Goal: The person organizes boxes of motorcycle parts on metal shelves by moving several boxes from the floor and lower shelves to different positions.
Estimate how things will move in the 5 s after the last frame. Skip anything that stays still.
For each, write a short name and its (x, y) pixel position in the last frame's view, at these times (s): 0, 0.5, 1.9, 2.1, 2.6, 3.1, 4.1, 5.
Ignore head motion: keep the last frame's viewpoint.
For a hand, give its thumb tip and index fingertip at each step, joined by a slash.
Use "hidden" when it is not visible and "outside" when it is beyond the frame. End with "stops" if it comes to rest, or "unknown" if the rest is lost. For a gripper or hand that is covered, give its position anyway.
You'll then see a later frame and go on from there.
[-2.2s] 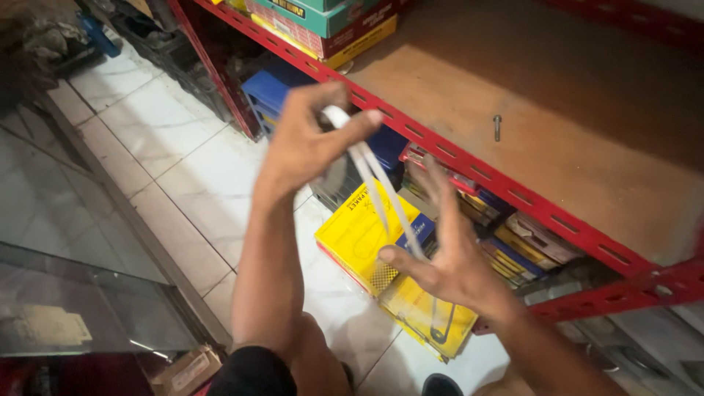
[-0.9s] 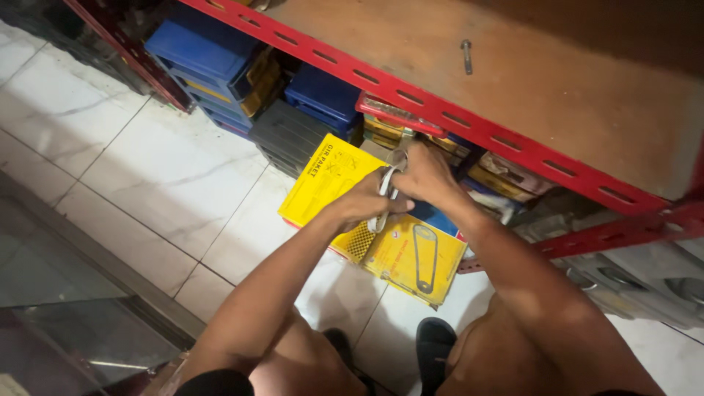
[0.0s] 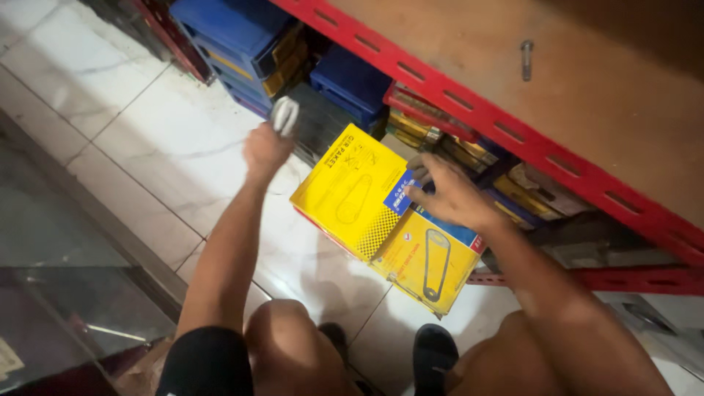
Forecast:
white plastic strap loop: (285, 116) (220, 247) hidden (207, 153) stops
red Honda sprocket pack: hidden hidden hidden hidden hidden hidden outside (331, 130)
left hand: (294, 132)/(274, 136) (236, 253)/(224, 255) (269, 173)/(234, 153) (278, 160)/(261, 160) (252, 51)/(241, 53) unknown
right hand: (408, 190)/(412, 167) (405, 208)/(406, 191) (382, 212)/(383, 187) (387, 206)/(393, 192) (359, 204)/(367, 184) (352, 209)/(357, 188) outside (365, 218)/(363, 128)

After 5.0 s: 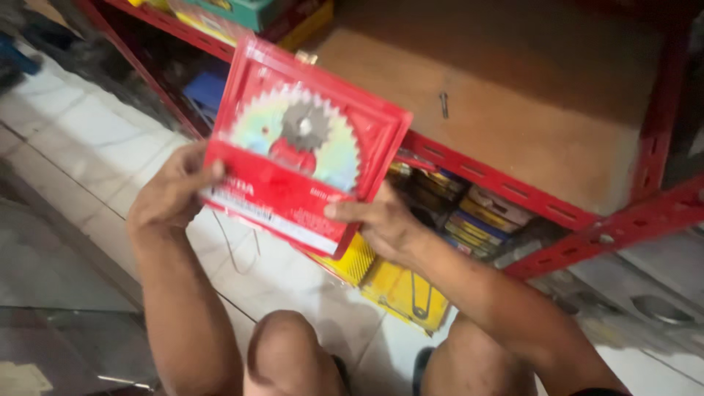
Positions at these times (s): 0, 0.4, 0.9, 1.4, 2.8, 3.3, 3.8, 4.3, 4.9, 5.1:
red Honda sprocket pack: (306, 148) (349, 216) (398, 161) (408, 153) (389, 133) hidden hidden hidden hidden hidden
left hand: (214, 161)/(222, 132) (312, 218)/(319, 211) (384, 121)/(379, 120) (399, 122)/(391, 121) (307, 121)/(292, 122) outside outside outside outside outside
right hand: (333, 206)/(332, 153) (367, 231)/(361, 215) (438, 137)/(442, 130) (457, 124)/(464, 119) (316, 142)/(322, 135) (226, 16)/(232, 8) outside (265, 2)/outside (232, 9)/outside (235, 10)/outside

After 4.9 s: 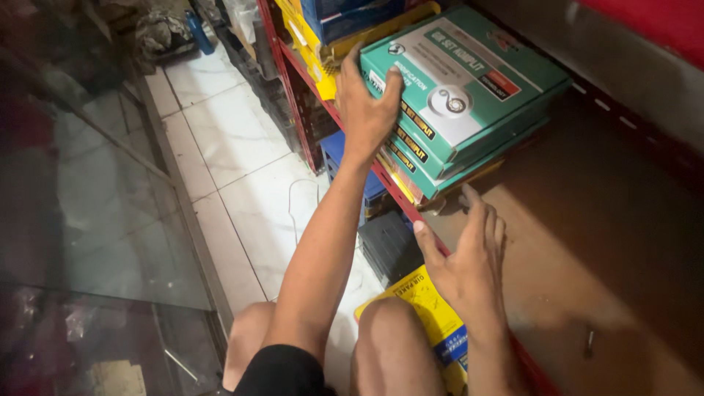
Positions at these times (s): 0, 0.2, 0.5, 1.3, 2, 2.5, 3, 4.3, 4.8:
teal gear set box: (462, 77) (466, 75) (466, 77) (473, 93) (432, 105) (396, 154) (306, 241) (336, 270) (341, 268)
left hand: (395, 68)/(357, 39) (397, 70)/(359, 40) (399, 71)/(364, 42) (400, 71)/(380, 60) (367, 112)/(356, 90) (328, 167)/(337, 148) (247, 235)/(263, 218) (309, 264)/(307, 259) (322, 261)/(320, 259)
right hand: (418, 225)/(468, 184) (420, 225)/(469, 183) (427, 221)/(470, 188) (454, 158)/(500, 137) (502, 174)/(492, 152) (415, 242)/(439, 208) (330, 291)/(338, 269) (334, 281)/(335, 281) (323, 285)/(327, 281)

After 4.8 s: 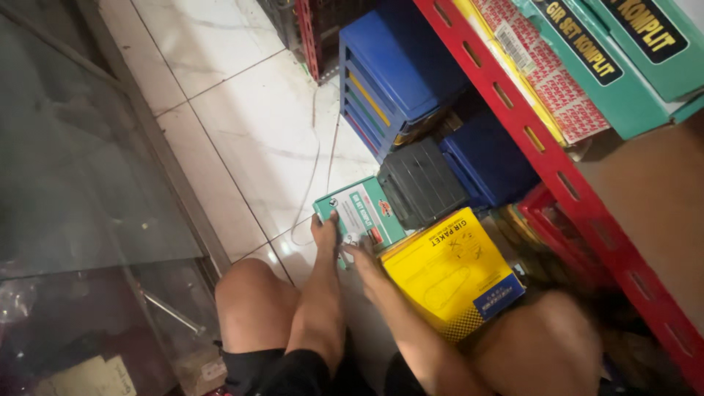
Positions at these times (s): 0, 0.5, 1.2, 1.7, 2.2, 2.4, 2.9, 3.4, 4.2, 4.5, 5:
teal gear set box: (359, 220) (355, 225) (385, 254) stops
teal gear set box: (655, 38) (655, 38) (655, 38) outside outside outside (693, 20) (578, 112) (332, 241) (341, 244) (352, 248)
left hand: (333, 211)/(329, 208) (335, 221)/(313, 228) (336, 195)/(315, 191) outside outside outside (650, 59)/(577, 8) (474, 174)/(456, 109) (287, 231)/(293, 215) (309, 232)/(310, 226) (326, 234)/(327, 236)
right hand: (345, 246)/(346, 238) (341, 263)/(347, 250) (418, 279)/(414, 252) (671, 180)/outside outside outside outside (644, 253)/(626, 175) (372, 303)/(371, 273) (394, 300)/(397, 271) (401, 303)/(408, 277)

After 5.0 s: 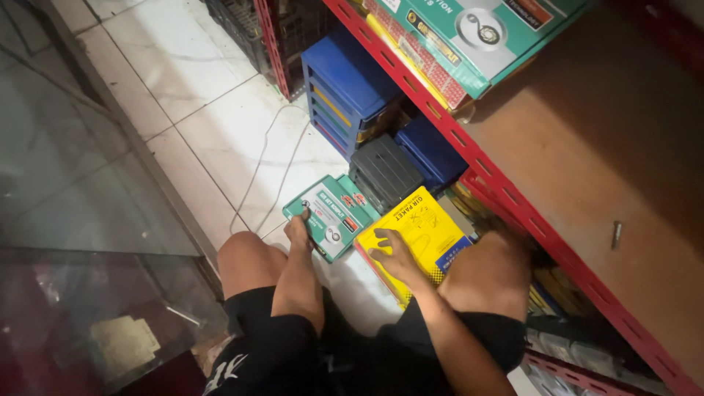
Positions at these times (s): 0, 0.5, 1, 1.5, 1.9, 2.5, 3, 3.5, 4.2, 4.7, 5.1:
teal gear set box: (328, 218) (335, 214) (336, 211) (338, 199) (345, 217) stops
teal gear set box: (484, 27) (484, 27) (484, 27) (484, 27) (484, 27) (484, 27) outside outside (410, 37) (339, 118) (319, 182)
left hand: (305, 209)/(307, 212) (316, 207)/(296, 219) (321, 219)/(310, 217) (326, 209)/(299, 181) (330, 210)/(314, 183) outside outside outside (366, 54)/(331, 24) (296, 164)/(273, 116) (286, 204)/(268, 174)
right hand: (370, 252)/(375, 233) (368, 254)/(371, 235) (366, 256)/(369, 239) (363, 245)/(365, 229) (348, 234)/(349, 206) (501, 69)/(523, 3) (538, 28)/outside (543, 17)/outside (459, 95)/(508, 59) (384, 181)/(420, 138) (348, 220)/(370, 200)

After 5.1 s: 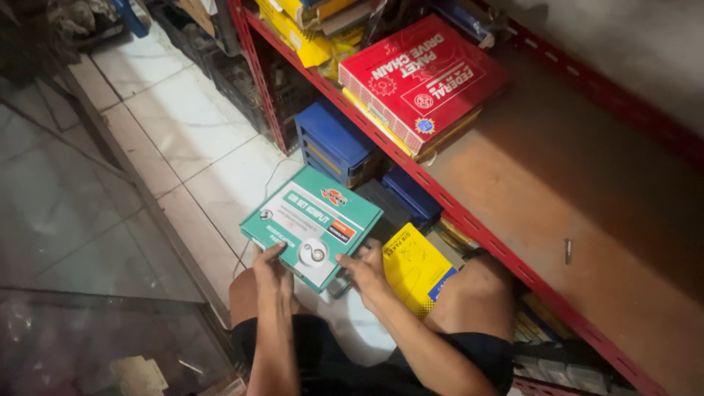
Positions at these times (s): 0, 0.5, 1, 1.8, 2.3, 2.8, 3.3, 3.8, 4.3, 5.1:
teal gear set box: (312, 227) (309, 253) (311, 252) (325, 250) (341, 254) stops
left hand: (282, 247)/(266, 223) (287, 263)/(279, 253) (292, 262)/(287, 254) (307, 263)/(307, 264) (303, 238)/(278, 229) (360, 67)/(329, 44) (383, 86)/(340, 73) (382, 93)/(351, 86) (382, 96)/(353, 87) (367, 72)/(362, 61)
right hand: (338, 258)/(358, 239) (331, 277)/(332, 271) (321, 286)/(322, 273) (322, 290)/(322, 283) (324, 254)/(323, 240) (436, 119)/(464, 103) (451, 116)/(444, 115) (443, 124)/(453, 118) (447, 120)/(452, 117) (455, 143)/(464, 120)

